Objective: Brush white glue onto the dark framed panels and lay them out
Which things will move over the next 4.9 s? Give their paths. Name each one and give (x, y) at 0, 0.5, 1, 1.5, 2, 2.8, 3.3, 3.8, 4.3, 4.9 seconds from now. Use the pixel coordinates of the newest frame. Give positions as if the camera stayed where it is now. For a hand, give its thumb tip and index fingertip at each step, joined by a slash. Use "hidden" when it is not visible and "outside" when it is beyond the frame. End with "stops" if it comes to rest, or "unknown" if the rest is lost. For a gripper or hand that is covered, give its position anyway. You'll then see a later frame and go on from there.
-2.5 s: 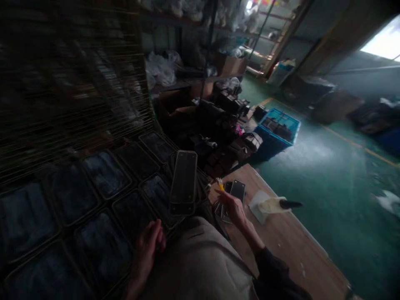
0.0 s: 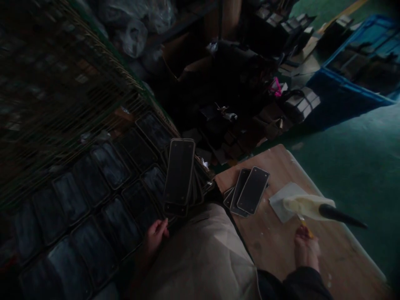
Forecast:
yellow-handled glue brush: (305, 226) (291, 187) (241, 166) (224, 171) (238, 176) (206, 181) (183, 162) (178, 162) (173, 201) (170, 172)
left hand: (168, 219)/(168, 226) (156, 219)/(159, 221) (134, 236)/(145, 238) (140, 223)/(148, 223) (180, 257)/(188, 257) (163, 227)/(164, 228) (164, 197)/(163, 197) (163, 197)/(163, 200) stops
right hand: (317, 230)/(312, 230) (299, 201)/(298, 198) (252, 175)/(250, 176) (237, 179)/(234, 179) (251, 186)/(247, 183) (218, 187)/(216, 181) (188, 168)/(188, 160) (181, 169)/(179, 163) (179, 199)/(178, 195) (172, 178)/(170, 173)

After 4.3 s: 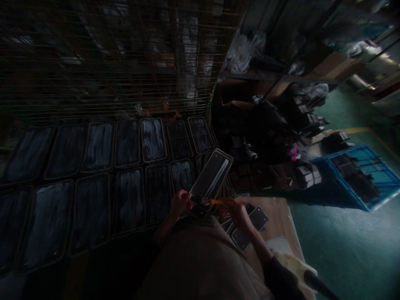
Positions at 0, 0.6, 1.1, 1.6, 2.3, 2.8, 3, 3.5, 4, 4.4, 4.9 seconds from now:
yellow-handled glue brush: (216, 202) (220, 176) (218, 168) (210, 199) (222, 196) (231, 176) (236, 162) (231, 165) (219, 203) (219, 182) (214, 198)
right hand: (225, 202)/(220, 198) (222, 182)/(219, 177) (220, 173)/(217, 169) (219, 198)/(214, 195) (231, 195)/(226, 194) (239, 179)/(234, 177) (241, 168)/(237, 163) (235, 173)/(230, 168) (227, 205)/(220, 201) (224, 190)/(218, 186) (222, 203)/(217, 200)

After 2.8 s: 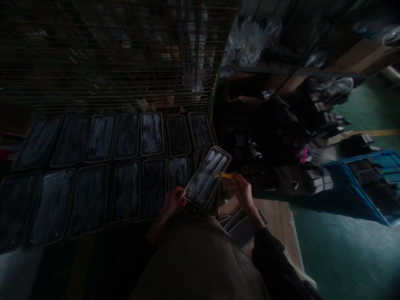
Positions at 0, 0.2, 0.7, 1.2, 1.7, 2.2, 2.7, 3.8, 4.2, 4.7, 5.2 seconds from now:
yellow-handled glue brush: (226, 176) (232, 161) (228, 164) (210, 202) (212, 181) (204, 197) (223, 188) (228, 183) (230, 180) (222, 181) (224, 179)
dark framed panel: (208, 177) (207, 176) (207, 177) (208, 176) (209, 176) (209, 176) (209, 177) (174, 182) (128, 190) (123, 193) (123, 193)
left hand: (185, 192)/(184, 193) (185, 192)/(184, 193) (185, 192)/(184, 193) (185, 192)/(184, 193) (185, 193)/(184, 193) (186, 194)/(186, 192) (187, 194)/(186, 194) (142, 206)/(149, 193) (99, 224)/(104, 217) (94, 228)/(97, 224) (113, 225)/(111, 224)
right hand: (233, 179)/(229, 177) (237, 167)/(233, 162) (231, 172)/(226, 167) (217, 205)/(211, 200) (216, 190)/(211, 185) (212, 203)/(207, 199) (228, 197)/(226, 191) unknown

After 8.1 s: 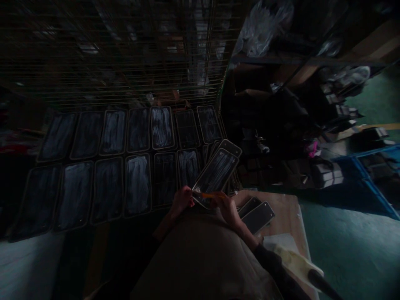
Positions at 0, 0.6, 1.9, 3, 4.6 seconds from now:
yellow-handled glue brush: (207, 196) (211, 194) (231, 188) (242, 166) (250, 172)
dark framed panel: (215, 178) (217, 178) (218, 177) (220, 180) (174, 178)
left hand: (194, 190)/(192, 193) (195, 190)/(192, 193) (196, 189)/(193, 192) (197, 190)/(194, 192) (159, 203)/(157, 200)
right hand: (217, 196)/(212, 194) (220, 195)/(216, 193) (241, 188)/(237, 186) (246, 177)/(242, 171) (263, 178)/(259, 173)

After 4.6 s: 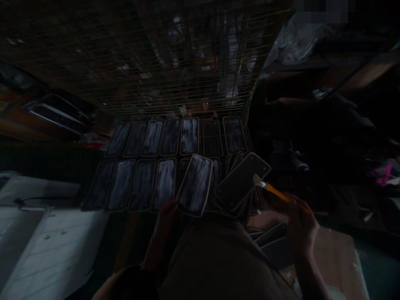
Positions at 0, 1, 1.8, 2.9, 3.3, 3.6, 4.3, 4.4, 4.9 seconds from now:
yellow-handled glue brush: (276, 193) (317, 223) outside outside outside outside outside (341, 260) (272, 175)
dark framed panel: (242, 181) (242, 181) (245, 183) (247, 184) (247, 184) (247, 184) (249, 184) (249, 185) (242, 182)
left hand: (179, 205)/(178, 202) (187, 218)/(185, 221) (227, 197)/(218, 191) (227, 198)/(218, 193) (227, 198)/(218, 193) (227, 198)/(218, 193) (229, 195)/(222, 193) (228, 195)/(222, 194) (224, 194)/(219, 193)
right hand: (293, 202)/(289, 195) (330, 237)/(325, 228) outside outside outside outside outside/(349, 297) (356, 277)/(343, 269) (276, 183)/(274, 177)

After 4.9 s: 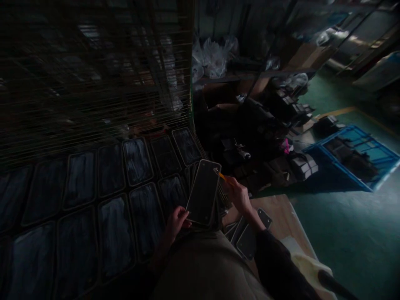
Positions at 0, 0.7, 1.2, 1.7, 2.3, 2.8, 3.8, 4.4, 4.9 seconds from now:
yellow-handled glue brush: (223, 177) (210, 212) (219, 173) (202, 218) (205, 177) (201, 202) (217, 175) (218, 168) (210, 174)
right hand: (228, 184)/(225, 178) (218, 218)/(213, 213) (223, 177)/(220, 172) (211, 220)/(205, 216) (209, 184)/(205, 180) (210, 200)/(205, 197) (223, 184)/(219, 179) (221, 173)/(217, 170) (216, 183)/(212, 178)

